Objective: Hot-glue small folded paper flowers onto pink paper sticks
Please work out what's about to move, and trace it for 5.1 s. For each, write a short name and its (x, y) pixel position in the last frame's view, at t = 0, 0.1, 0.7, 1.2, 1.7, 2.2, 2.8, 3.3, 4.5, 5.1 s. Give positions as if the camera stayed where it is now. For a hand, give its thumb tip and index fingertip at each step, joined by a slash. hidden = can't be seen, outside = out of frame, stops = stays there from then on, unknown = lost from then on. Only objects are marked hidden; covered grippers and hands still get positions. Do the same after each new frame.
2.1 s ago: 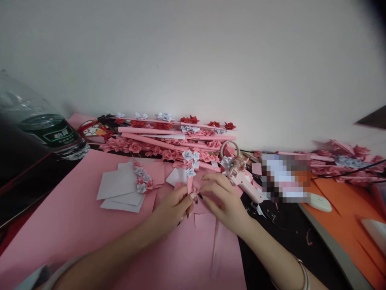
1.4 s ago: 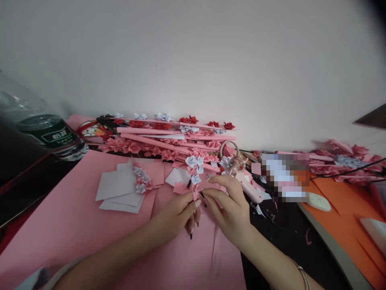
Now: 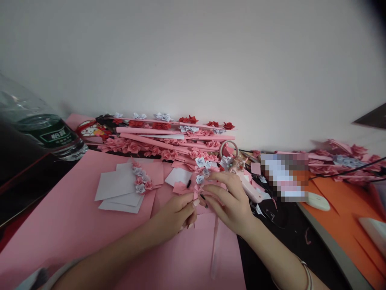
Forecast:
pink paper stick with white flowers: (199, 180) (199, 181) (202, 184) (202, 184) (196, 179) (190, 174) (190, 173) (191, 172) (195, 172) (196, 173)
pink hot glue gun: (245, 180) (245, 180) (245, 180) (245, 180) (245, 180) (241, 176) (259, 166) (234, 197) (226, 198) (227, 199)
left hand: (204, 199)/(197, 212) (205, 200)/(196, 212) (205, 201)/(194, 217) (204, 203)/(197, 217) (203, 197)/(202, 207) (198, 194)/(202, 197) (197, 192)/(202, 194) (197, 191)/(196, 201) (201, 199)/(197, 212) (201, 200)/(196, 213)
right hand: (209, 193)/(204, 190) (209, 192)/(203, 190) (210, 193)/(202, 192) (210, 192)/(202, 192) (232, 189)/(228, 178) (241, 186)/(244, 174) (252, 179)/(259, 164) (227, 205)/(227, 210) (223, 205)/(225, 212) (225, 206)/(225, 212)

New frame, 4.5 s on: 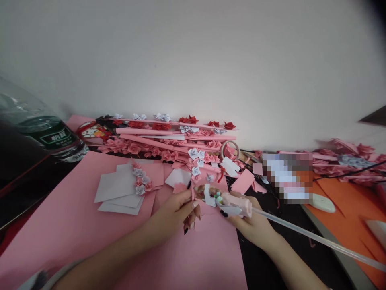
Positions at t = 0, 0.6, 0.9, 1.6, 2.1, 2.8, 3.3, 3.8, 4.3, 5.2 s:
pink hot glue gun: (227, 201) (227, 201) (228, 201) (228, 200) (227, 202) (246, 172) (243, 173) (249, 181) stops
small white paper flower: (210, 177) (210, 177) (210, 177) (210, 177) (210, 177) (210, 177) (210, 177) (212, 179) (201, 194) (198, 197)
left hand: (201, 200)/(198, 214) (201, 202)/(196, 215) (202, 201)/(196, 215) (202, 201)/(196, 215) (202, 201)/(196, 215) (199, 199)/(204, 200) (200, 198)/(204, 199) (200, 198)/(204, 198) (199, 195)/(202, 198) (200, 196)/(198, 204)
right hand: (224, 208)/(226, 214) (225, 208)/(226, 214) (226, 208)/(227, 214) (226, 208)/(228, 216) (227, 208)/(227, 216) (248, 186)/(244, 170) (245, 181)/(244, 171) (216, 179)/(212, 176) (210, 194)/(205, 193) (208, 199)/(203, 197)

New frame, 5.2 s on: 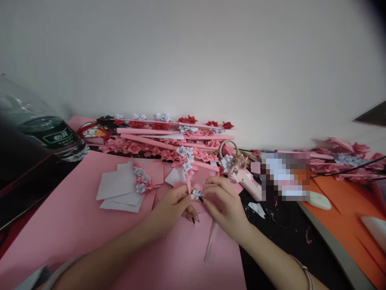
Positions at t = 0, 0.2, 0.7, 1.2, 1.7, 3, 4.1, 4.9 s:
pink paper stick with white flowers: (187, 170) (188, 170) (197, 175) (200, 177) (200, 177) (200, 178) (200, 163) (192, 159)
small white paper flower: (197, 194) (197, 195) (198, 194) (198, 192) (198, 192) (199, 193) (194, 176) (187, 173)
left hand: (199, 194)/(197, 201) (200, 195)/(198, 202) (203, 202)/(203, 208) (205, 204)/(204, 211) (205, 204)/(200, 211) (204, 206)/(202, 214) (192, 186)/(198, 193) (188, 182)/(186, 195)
right hand: (207, 196)/(202, 194) (207, 196)/(202, 195) (210, 196)/(205, 197) (209, 195)/(206, 199) (208, 196)/(206, 202) (209, 195)/(205, 195) (223, 190)/(221, 196) (212, 198)/(214, 197)

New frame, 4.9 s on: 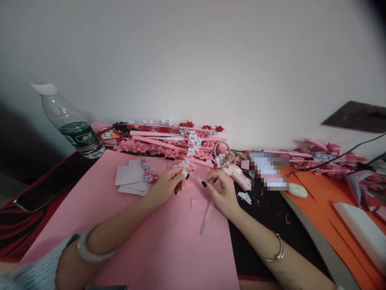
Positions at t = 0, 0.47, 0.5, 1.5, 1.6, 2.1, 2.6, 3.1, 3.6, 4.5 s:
pink paper stick with white flowers: (190, 153) (181, 151) (180, 151) (185, 153) (178, 150) (166, 147) (195, 158) (186, 152) (196, 167) (197, 182)
small white paper flower: (186, 163) (178, 161) (177, 161) (182, 165) (177, 162) (166, 156) (190, 168) (181, 162) (185, 171) (186, 181)
left hand: (187, 171)/(185, 181) (186, 171)/(179, 181) (187, 172)/(179, 181) (199, 182)/(189, 182) (195, 177)/(185, 180) (181, 169)/(173, 176) (200, 186)/(187, 189) (187, 174)/(179, 181) (179, 176)/(172, 181) (175, 182)/(172, 187)
right hand: (206, 183)/(207, 182) (206, 187)/(202, 167) (206, 188)/(203, 167) (193, 203)/(194, 170) (202, 193)/(198, 171) (210, 184)/(209, 186) (190, 195)/(198, 196) (208, 183)/(209, 193) (201, 194)/(202, 202) (203, 186)/(198, 177)

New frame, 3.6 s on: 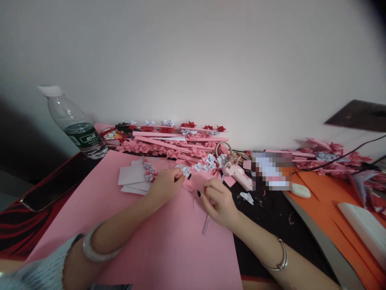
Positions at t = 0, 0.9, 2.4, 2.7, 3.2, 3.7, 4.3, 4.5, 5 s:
pink paper stick with white flowers: (198, 168) (199, 183) (166, 162) stops
pink hot glue gun: (237, 172) (237, 172) (237, 172) (234, 163) (235, 170) (244, 165) (242, 170) stops
small white paper flower: (187, 172) (188, 181) hidden hidden hidden hidden hidden hidden hidden
small pink paper scrap: (189, 185) (189, 185) (189, 185) (189, 185) (189, 185) (187, 177) (185, 166) (163, 149) (162, 143)
left hand: (181, 176)/(174, 181) (178, 182)/(175, 187) (195, 205)/(189, 214) (184, 175)/(186, 177) (183, 183)/(186, 182) unknown
right hand: (203, 194)/(205, 202) (205, 186)/(201, 177) (184, 156)/(185, 163) (225, 166)/(223, 169) (240, 182)/(242, 171) (252, 176)/(252, 165) (246, 180)/(250, 167) stops

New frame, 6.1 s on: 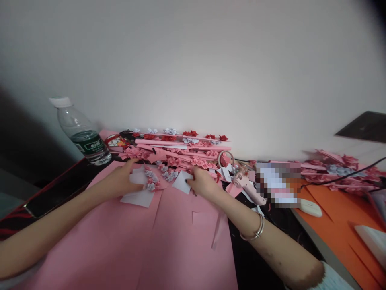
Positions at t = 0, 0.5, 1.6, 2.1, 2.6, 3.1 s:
stack of white and pink paper sheets: (139, 188) (140, 187) (127, 188) (113, 183) (151, 181) (189, 180)
small white paper squares: (183, 182) (193, 182) (189, 184) (209, 175) (219, 175) (211, 197)
left hand: (143, 182)/(136, 159) (145, 174)/(138, 158) (132, 176)/(130, 153) (120, 172)/(120, 148) unknown
right hand: (191, 181)/(190, 179) (204, 182)/(205, 179) (194, 183)/(196, 183) (213, 176)/(210, 169) (219, 175)/(216, 171) (213, 196)/(211, 197)

